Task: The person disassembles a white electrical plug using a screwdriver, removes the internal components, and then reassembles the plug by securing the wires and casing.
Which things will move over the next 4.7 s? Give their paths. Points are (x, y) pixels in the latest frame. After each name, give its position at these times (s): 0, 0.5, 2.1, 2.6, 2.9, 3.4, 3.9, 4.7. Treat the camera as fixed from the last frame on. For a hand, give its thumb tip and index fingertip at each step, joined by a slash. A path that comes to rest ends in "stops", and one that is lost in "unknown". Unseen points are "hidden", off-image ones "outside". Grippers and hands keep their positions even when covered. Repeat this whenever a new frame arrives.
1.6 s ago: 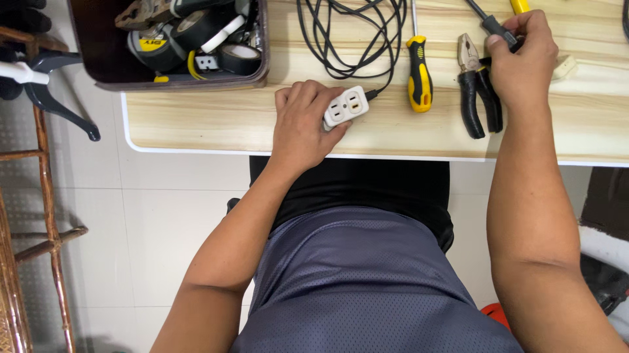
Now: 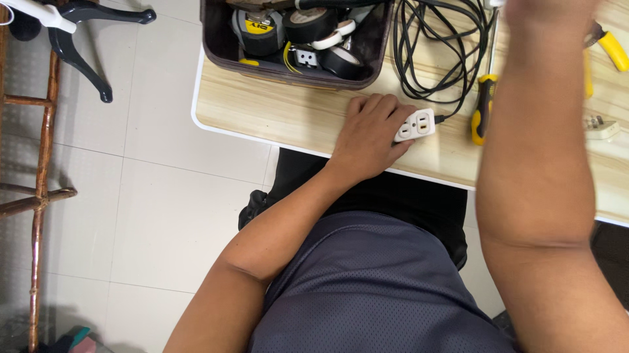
white extension socket block: (415, 126) (409, 127) (409, 132) (411, 129) (411, 125) (411, 129) (404, 132) (403, 137)
black and yellow screwdriver: (484, 103) (484, 103) (484, 103) (484, 103) (484, 103) (484, 103) (475, 114) (494, 110)
large mostly yellow screwdriver: hidden (573, 103) (586, 90) hidden hidden hidden hidden hidden
left hand: (411, 143)/(413, 109) (408, 144)/(409, 111) (409, 147)/(411, 116) (406, 147)/(410, 114) (407, 144)/(409, 110) (406, 147)/(407, 115) (401, 150)/(404, 119) (401, 154)/(407, 120)
right hand: (492, 10)/outside (590, 122)/(597, 88) (488, 137)/(500, 126) unknown

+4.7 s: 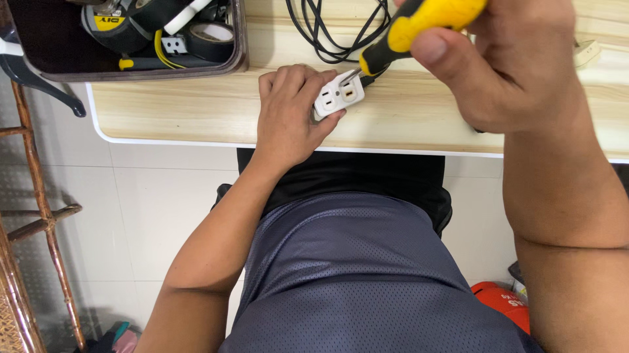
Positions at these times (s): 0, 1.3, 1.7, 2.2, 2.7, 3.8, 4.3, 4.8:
white extension socket block: (338, 94) (329, 96) (336, 89) (333, 93) (330, 93) (330, 91) (326, 92) (330, 77)
black and yellow screwdriver: (408, 34) (364, 89) (368, 77) (344, 88) (337, 81) (339, 88) (331, 74) (473, 53)
left hand: (343, 114)/(335, 73) (342, 112)/(334, 69) (342, 110)/(333, 68) (342, 110)/(330, 70) (338, 110)/(329, 69) (337, 111)/(327, 71) (333, 111)/(324, 74) (341, 104)/(319, 59)
right hand: (483, 37)/(476, 19) (371, 110)/(359, 72) (398, 98)/(394, 57) (409, 71)/(375, 68) (390, 75)/(365, 55) (365, 100)/(399, 81) (325, 75)/(367, 49) (470, 82)/(482, 60)

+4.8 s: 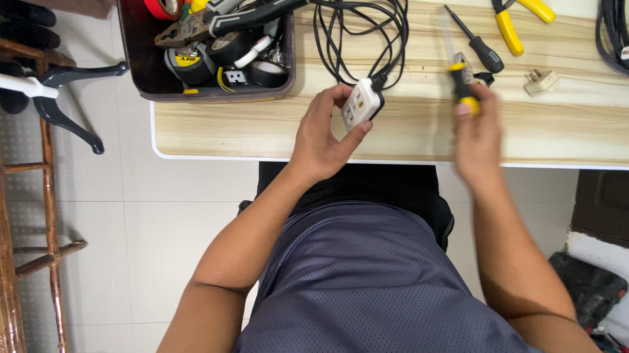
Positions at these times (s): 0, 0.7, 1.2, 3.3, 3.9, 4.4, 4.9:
white extension socket block: (362, 104) (400, 125) (409, 131) (316, 109) (338, 127) stops
black and yellow screwdriver: (462, 86) (440, 76) stops
white two-prong plug: hidden hidden hidden (470, 31) (482, 80) (449, 102) (421, 106)
tangled black electrical cord: (361, 39) (361, 39) (361, 39) (364, 51) (383, 63) (402, 54) (372, 46)
left hand: (368, 125)/(350, 92) (377, 128)/(368, 100) (378, 132)/(369, 103) (294, 129)/(292, 101) (388, 104)/(388, 97) (377, 16)/(365, 19) (403, 115)/(414, 93)
right hand: (462, 108)/(469, 92) (388, 113)/(386, 87) (382, 119)/(378, 92) (495, 21)/(488, 16) (495, 82)/(491, 76) (447, 109)/(461, 98) (408, 117)/(425, 104)

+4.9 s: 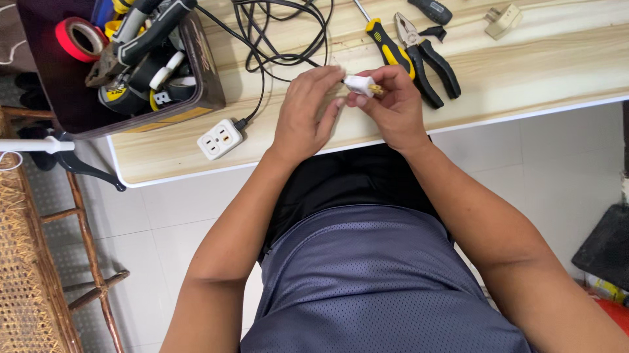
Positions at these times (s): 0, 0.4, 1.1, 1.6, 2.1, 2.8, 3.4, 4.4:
black and yellow screwdriver: (388, 46) (388, 46) (388, 46) (386, 43) (451, 24) (407, 83) (398, 99) (376, 110)
white two-prong plug: (361, 85) (345, 86) (337, 78) (338, 74) (323, 69) (317, 65) (303, 57) (297, 59)
left hand: (339, 100)/(339, 75) (336, 91)/(339, 76) (340, 92)/(336, 63) (338, 88)/(334, 72) (311, 70)/(320, 61) (305, 65)/(316, 64) (306, 68)/(303, 54) (294, 68)/(295, 59)
right hand: (358, 99)/(372, 81) (347, 98)/(351, 82) (397, 65)/(407, 46) (387, 68)/(399, 48) (444, 38)/(448, 22) (429, 83)/(436, 71) (427, 85)/(411, 104) (379, 128)/(387, 101)

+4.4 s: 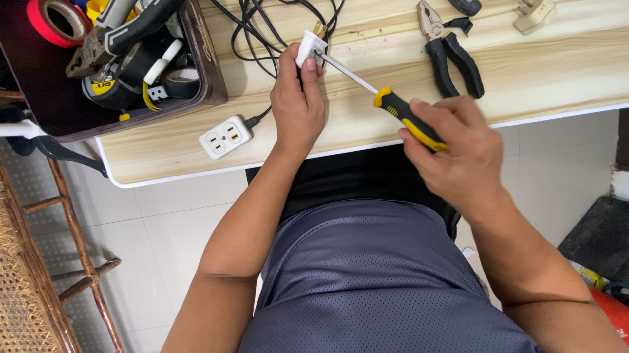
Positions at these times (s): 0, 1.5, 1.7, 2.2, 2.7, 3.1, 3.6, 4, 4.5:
black and yellow screwdriver: (403, 114) (404, 134) (406, 131) (403, 128) (405, 125) (406, 124) (409, 123) (410, 123) (409, 118)
white two-prong plug: (312, 48) (315, 64) (319, 65) (319, 64) (316, 62) stops
right hand: (403, 132)/(415, 103) (413, 133)/(396, 129) (411, 133)/(401, 128) (403, 136)/(404, 111) (401, 136)/(411, 119) (405, 139)/(417, 118) (406, 140)/(424, 113) stops

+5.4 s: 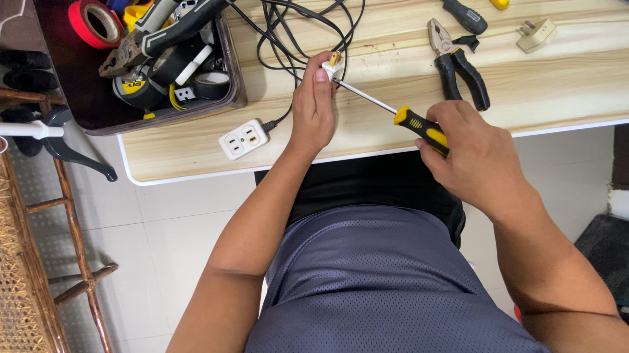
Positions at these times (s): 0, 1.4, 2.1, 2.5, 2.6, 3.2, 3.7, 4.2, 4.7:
black and yellow screwdriver: (418, 126) (420, 115) (417, 120) (419, 120) (419, 122) (420, 120) (418, 123) (430, 122) (409, 129)
white two-prong plug: (332, 69) (331, 69) (330, 68) (331, 69) (333, 70) (332, 68) (332, 71) (322, 75) (315, 75)
left hand: (319, 70)/(333, 56) (318, 70)/(333, 55) (316, 70)/(332, 52) (319, 71)/(333, 54) (319, 71)/(334, 55) (318, 71)/(332, 54) (318, 71)/(333, 55) (306, 67)/(331, 56) (296, 64)/(324, 53)
right hand: (420, 142)/(432, 117) (423, 129)/(432, 103) (419, 135)/(427, 109) (419, 138)/(427, 109) (420, 137)/(428, 110) (418, 138)/(431, 111) (420, 139)/(428, 112) (423, 133)/(437, 112) (404, 138)/(412, 119)

